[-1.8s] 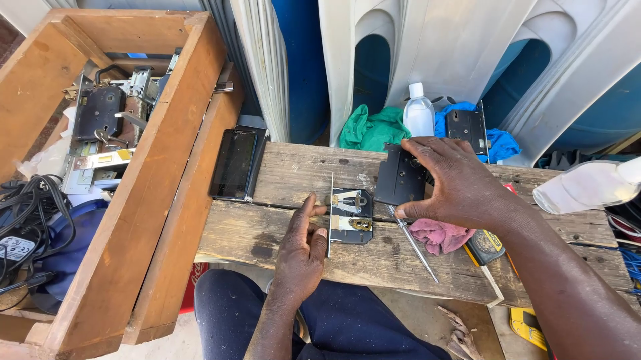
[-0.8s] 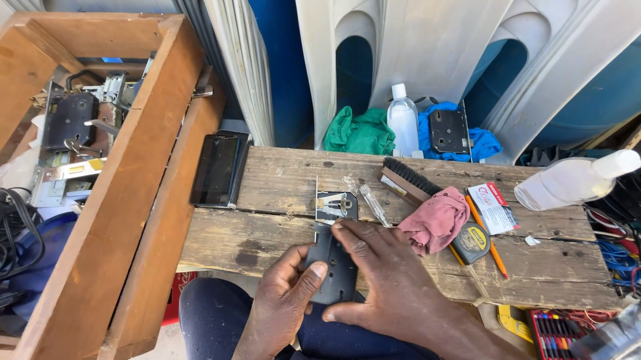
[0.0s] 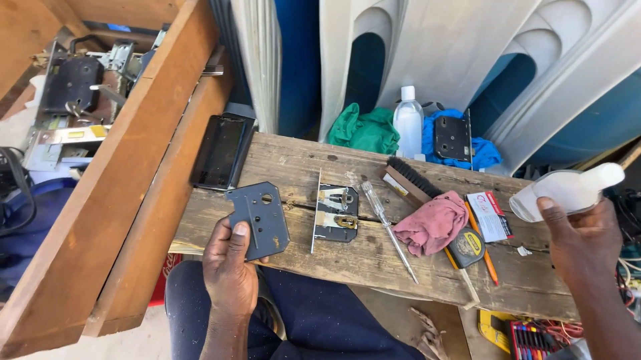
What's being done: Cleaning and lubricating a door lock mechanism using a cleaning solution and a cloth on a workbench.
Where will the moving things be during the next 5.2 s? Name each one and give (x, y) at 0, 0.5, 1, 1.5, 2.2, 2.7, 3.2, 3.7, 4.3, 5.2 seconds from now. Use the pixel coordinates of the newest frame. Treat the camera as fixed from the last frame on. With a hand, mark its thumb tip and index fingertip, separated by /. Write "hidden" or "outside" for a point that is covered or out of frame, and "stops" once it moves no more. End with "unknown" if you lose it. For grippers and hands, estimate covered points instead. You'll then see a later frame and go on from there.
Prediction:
black metal lock cover plate: (258, 221) (258, 229) (260, 234) stops
clear plastic bottle with white cap: (563, 193) (460, 205) (394, 202) (385, 200) (396, 196) (403, 196) (404, 212) (400, 210) (373, 200) (374, 203)
left hand: (240, 226)/(251, 217) (239, 234)/(251, 226) (240, 241)/(255, 229) stops
right hand: (544, 202)/(568, 188) (452, 212)/(462, 209) (382, 204)/(380, 193) (366, 203)/(383, 199) (378, 193)/(383, 191) (386, 193)/(393, 184) (388, 211)/(388, 203) (385, 211)/(387, 202) (358, 199)/(360, 187) (360, 201)/(359, 191)

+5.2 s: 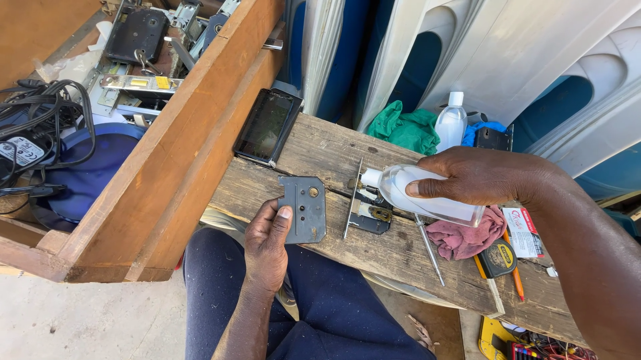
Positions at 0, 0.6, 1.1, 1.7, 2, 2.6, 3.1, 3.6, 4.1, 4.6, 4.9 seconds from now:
clear plastic bottle with white cap: (424, 194) (455, 222) (453, 221) (463, 223) (461, 218) (458, 217) (457, 226) (453, 219) (436, 216) (426, 217) (426, 217)
right hand: (412, 189)/(405, 182) (442, 219)/(433, 207) (439, 216)/(434, 219) (450, 220)/(430, 206) (448, 215)/(436, 208) (443, 214)/(437, 209) (440, 223)/(441, 230) (441, 215)/(433, 210) (419, 213)/(428, 221) (408, 218)/(424, 225) (410, 217)/(420, 222)

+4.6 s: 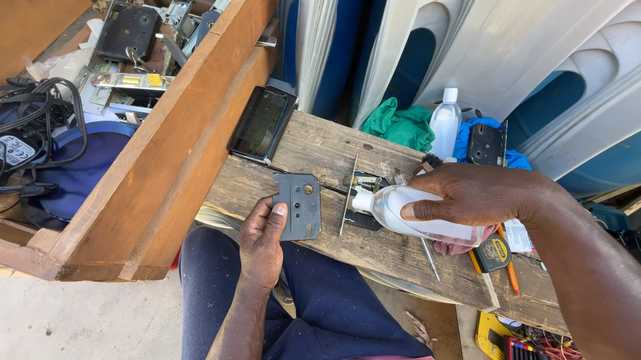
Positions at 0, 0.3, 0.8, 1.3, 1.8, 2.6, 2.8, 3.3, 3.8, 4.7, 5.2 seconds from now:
clear plastic bottle with white cap: (421, 213) (420, 213) (424, 208) (427, 211) (425, 216) (422, 203) (423, 206) (418, 212) (417, 190) (441, 196) (450, 200)
right hand: (403, 214)/(420, 221) (405, 213)/(415, 218) (409, 208)/(418, 213) (413, 210)/(421, 215) (408, 214)/(426, 220) (408, 200)/(400, 196) (408, 203)/(404, 197) (402, 211)/(409, 210) (406, 185)/(400, 184) (427, 188)/(420, 185) (437, 193)/(427, 188)

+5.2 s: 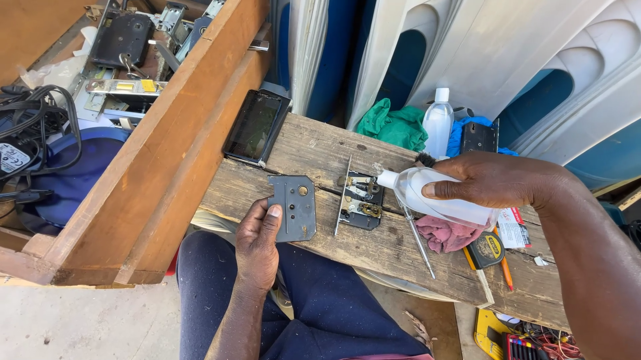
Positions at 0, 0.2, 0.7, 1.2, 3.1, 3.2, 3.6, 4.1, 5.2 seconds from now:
black metal lock cover plate: (292, 208) (292, 208) (292, 208) (293, 208) (311, 209) (325, 209) (370, 224) (387, 190) (368, 195)
clear plastic bottle with white cap: (439, 198) (437, 200) (442, 217) (443, 215) (581, 216) (590, 212) stops
left hand: (274, 209)/(286, 200) (275, 209)/(287, 200) (275, 208)/(287, 201) (274, 208)/(286, 201) (295, 206)/(302, 211) (310, 208)/(315, 217) (354, 217)/(355, 230) (321, 203)/(327, 194) (338, 204)/(345, 199)
right hand: (428, 192)/(419, 187) (426, 193)/(420, 192) (431, 210)/(425, 197) (431, 209)/(418, 196) (592, 224)/(586, 219) (472, 231)/(493, 190) (369, 276)/(382, 186) (382, 226)/(397, 154) (367, 221)/(372, 155)

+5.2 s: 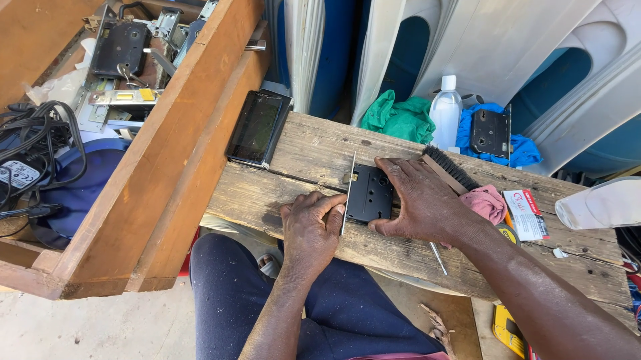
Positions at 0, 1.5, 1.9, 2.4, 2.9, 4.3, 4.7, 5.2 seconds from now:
left hand: (339, 206)/(346, 201) (348, 211)/(348, 203) (347, 212)/(351, 199) (348, 212)/(351, 198) (351, 214)/(352, 197) (358, 213)/(363, 190) stops
right hand: (371, 222)/(373, 154) (368, 226)/(371, 161) (366, 227)/(368, 168) (365, 227)/(366, 169) (365, 231)/(364, 168) (426, 197)/(419, 190) (423, 197)/(423, 189) (370, 190)/(372, 189)

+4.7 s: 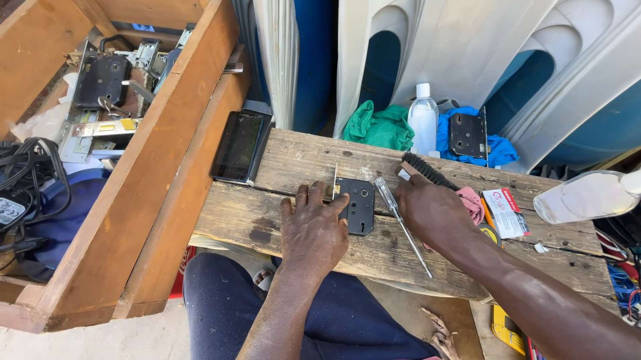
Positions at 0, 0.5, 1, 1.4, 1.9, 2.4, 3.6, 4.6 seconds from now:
clear-handled screwdriver: (403, 224) (403, 224) (403, 224) (403, 224) (401, 223) (374, 171) (378, 175) (373, 183)
right hand: (407, 203)/(406, 195) (354, 199)/(356, 198) (358, 205)/(359, 203) (358, 201)/(357, 199) (383, 195)/(381, 164) (388, 160)/(387, 128) (393, 166)/(394, 129) (366, 166)/(369, 149)

